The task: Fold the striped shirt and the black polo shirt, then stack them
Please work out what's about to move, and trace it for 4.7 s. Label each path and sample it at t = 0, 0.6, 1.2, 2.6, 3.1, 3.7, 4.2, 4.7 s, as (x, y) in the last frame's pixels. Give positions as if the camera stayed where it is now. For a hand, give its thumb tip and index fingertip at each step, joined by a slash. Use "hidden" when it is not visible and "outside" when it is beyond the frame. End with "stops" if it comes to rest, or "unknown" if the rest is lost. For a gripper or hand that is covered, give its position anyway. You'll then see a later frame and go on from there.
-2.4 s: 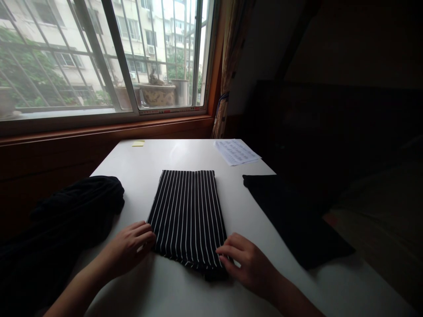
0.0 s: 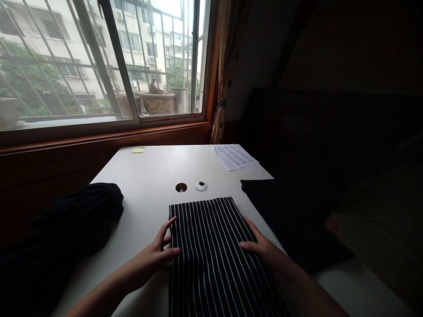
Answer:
black-and-white striped shirt: (213, 254) (249, 248) (302, 210) (307, 224) (308, 224) (302, 225) (288, 219) (293, 221)
left hand: (179, 246)/(175, 218) (216, 248)/(215, 210) (271, 203)/(258, 175) (292, 247)/(299, 243) (275, 208)/(275, 196) (248, 186)/(240, 178) (245, 184)/(241, 177) (258, 191)/(261, 182)
right hand: (242, 240)/(241, 217) (275, 232)/(272, 205) (319, 185)/(314, 170) (348, 233)/(342, 226) unknown

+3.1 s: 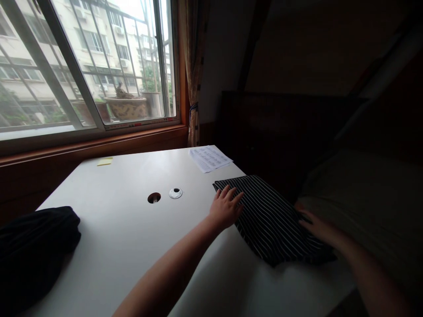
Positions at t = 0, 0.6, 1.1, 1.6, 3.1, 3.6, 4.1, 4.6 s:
black-and-white striped shirt: (271, 217) (270, 216) (259, 212) stops
left hand: (243, 206)/(243, 194) (221, 187)/(213, 179) (218, 184)/(214, 178) (230, 191)/(231, 181) (140, 279)/(155, 262) stops

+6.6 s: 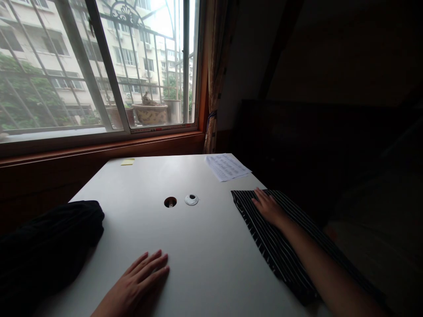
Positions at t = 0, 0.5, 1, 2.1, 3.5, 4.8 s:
right hand: (254, 200)/(254, 192) (232, 222)/(229, 207) (255, 258)/(251, 234) (305, 248)/(302, 226) (290, 256)/(282, 235) unknown

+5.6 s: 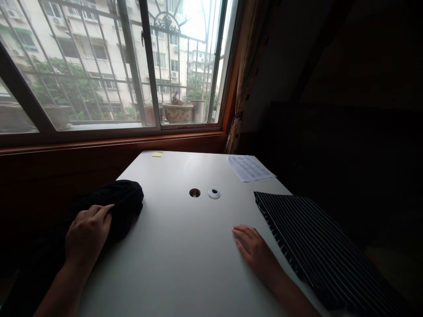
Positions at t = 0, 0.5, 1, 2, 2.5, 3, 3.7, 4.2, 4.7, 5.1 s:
black polo shirt: (96, 222) (125, 230) (174, 257) (222, 247) (230, 255) (221, 256) (200, 246) (203, 246) (198, 226) (197, 235)
left hand: (109, 214)/(112, 205) (175, 244)/(183, 241) outside (171, 267)/(188, 255) (187, 261)/(196, 245) (168, 239)/(172, 237) (126, 205)/(124, 198) (147, 222)/(155, 218) (147, 160)/(138, 155) (167, 240)/(167, 238)
right hand: (240, 240)/(231, 232) (235, 245)/(225, 233) (221, 266)/(208, 256) (264, 232)/(260, 219) unknown

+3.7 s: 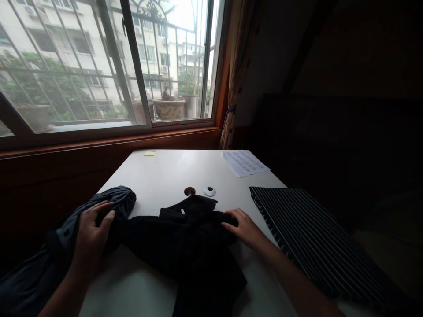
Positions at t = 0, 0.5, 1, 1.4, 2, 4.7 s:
black polo shirt: (195, 251) (198, 250) (190, 229) (190, 237) (193, 235) (192, 262)
left hand: (113, 211)/(112, 203) (138, 227)/(147, 222) (136, 161)/(125, 155) (161, 244)/(161, 242) (195, 273)/(188, 241) unknown
right hand: (223, 223)/(223, 216) (233, 231)/(241, 231) (257, 163)/(259, 158) (217, 258)/(220, 253) (221, 251)/(217, 227) (259, 228)/(256, 226)

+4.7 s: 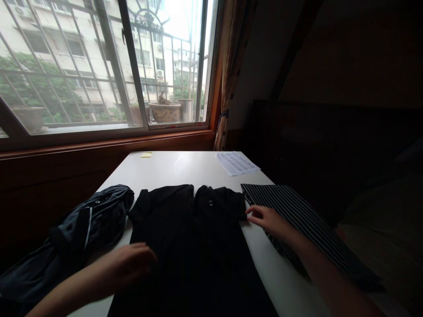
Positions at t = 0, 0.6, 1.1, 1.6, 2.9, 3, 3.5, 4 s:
black polo shirt: (188, 251) (186, 245) (186, 245) (188, 240) (188, 238) (188, 235) stops
right hand: (247, 218)/(245, 217) (240, 216)/(242, 218) (225, 192)/(227, 194) (223, 196)/(224, 193) (214, 194)/(212, 189) (211, 185)/(209, 179) (220, 198)/(223, 197) (239, 196)/(243, 196)

